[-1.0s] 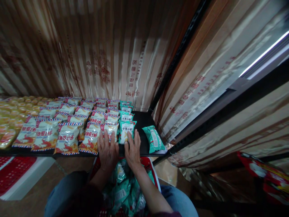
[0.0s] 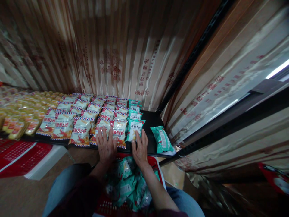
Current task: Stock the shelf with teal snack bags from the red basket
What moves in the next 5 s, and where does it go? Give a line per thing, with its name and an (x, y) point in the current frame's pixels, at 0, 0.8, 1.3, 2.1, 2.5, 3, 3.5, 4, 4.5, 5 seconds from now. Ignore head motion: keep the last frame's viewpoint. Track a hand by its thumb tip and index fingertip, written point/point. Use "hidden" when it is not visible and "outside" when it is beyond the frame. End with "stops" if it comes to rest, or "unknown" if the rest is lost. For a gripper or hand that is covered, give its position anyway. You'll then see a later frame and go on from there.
left hand: (116, 138)/(112, 128) (111, 139)/(106, 128) (118, 141)/(115, 131) (117, 140)/(114, 131) (118, 141)/(114, 130) (115, 139)/(113, 129) (97, 137)/(86, 128) (86, 136)/(78, 128) (89, 130)/(82, 125) (90, 128)/(84, 124)
right hand: (134, 141)/(136, 131) (133, 137)/(133, 127) (106, 120)/(106, 119) (107, 116)/(106, 118) (113, 121)/(111, 116) (116, 136)/(116, 127) (116, 137)/(117, 127) (114, 138)/(117, 127) stops

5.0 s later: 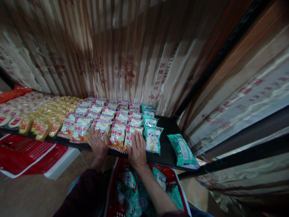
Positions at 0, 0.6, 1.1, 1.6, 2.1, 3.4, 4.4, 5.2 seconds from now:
left hand: (105, 134)/(99, 129) (105, 136)/(99, 129) (106, 135)/(101, 127) (105, 134)/(100, 127) (106, 134)/(100, 126) (114, 136)/(106, 127) unknown
right hand: (129, 145)/(132, 134) (129, 145)/(131, 134) (128, 145)/(129, 135) (128, 145)/(129, 135) (128, 145)/(129, 135) (129, 145)/(131, 135) (121, 126)/(120, 124) (121, 121)/(120, 122)

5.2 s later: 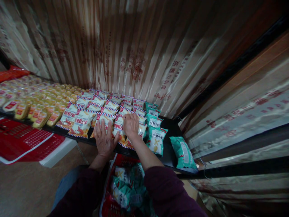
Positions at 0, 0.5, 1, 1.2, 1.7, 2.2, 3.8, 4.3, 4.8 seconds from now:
right hand: (125, 118)/(124, 118) (130, 133)/(131, 123) (130, 136)/(131, 125) (130, 139)/(132, 128) (131, 140)/(133, 129) (132, 146)/(132, 135) (160, 140)/(161, 133) (169, 123)/(164, 120) (162, 118)/(158, 115)

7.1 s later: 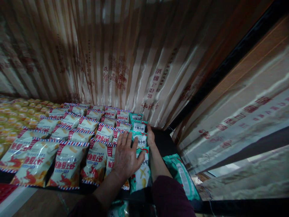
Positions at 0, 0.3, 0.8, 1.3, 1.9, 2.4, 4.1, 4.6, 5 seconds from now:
teal snack bag: (141, 171) (141, 171) (143, 169) (140, 166) (139, 165) (136, 174) stops
left hand: (144, 152)/(138, 138) (144, 152)/(139, 139) (148, 171)/(148, 153) (143, 187)/(151, 169) (144, 184)/(151, 167) outside outside outside outside
right hand: (147, 124)/(142, 127) (151, 125)/(145, 125) (165, 142)/(157, 134) (159, 166)/(151, 155) (154, 164)/(149, 154) outside/(172, 202) outside outside outside

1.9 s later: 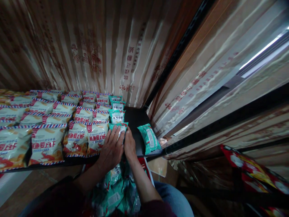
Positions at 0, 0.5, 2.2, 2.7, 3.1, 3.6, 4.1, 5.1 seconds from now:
teal snack bag: (118, 135) (117, 143) stops
teal snack bag: hidden hidden (123, 197) (130, 200) (137, 199) (140, 193) (138, 202) (122, 206)
left hand: (121, 145)/(126, 132) (127, 173)/(135, 165) (121, 208)/(118, 202) (123, 210)/(124, 194) outside/(133, 200) (130, 215)/(132, 203) unknown
right hand: (129, 131)/(127, 126) (143, 164)/(141, 152) (131, 206)/(130, 193) (140, 208)/(135, 191) (138, 210)/(135, 192) (144, 201)/(139, 193) (137, 216)/(139, 192) outside/(131, 199)

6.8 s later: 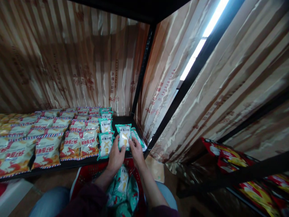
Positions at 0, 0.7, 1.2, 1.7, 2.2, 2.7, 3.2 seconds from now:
teal snack bag: (124, 136) (124, 124) (123, 118) (121, 115) (118, 114) stops
left hand: (123, 146)/(118, 136) (123, 133)/(119, 125) (123, 126)/(120, 119) (121, 120)/(120, 117) (120, 119)/(119, 117) stops
right hand: (129, 139)/(129, 137) (128, 126)/(128, 125) (128, 119)/(130, 118) (125, 117)/(126, 116) (122, 117)/(122, 116) (121, 118)/(121, 117) (120, 119)/(121, 117)

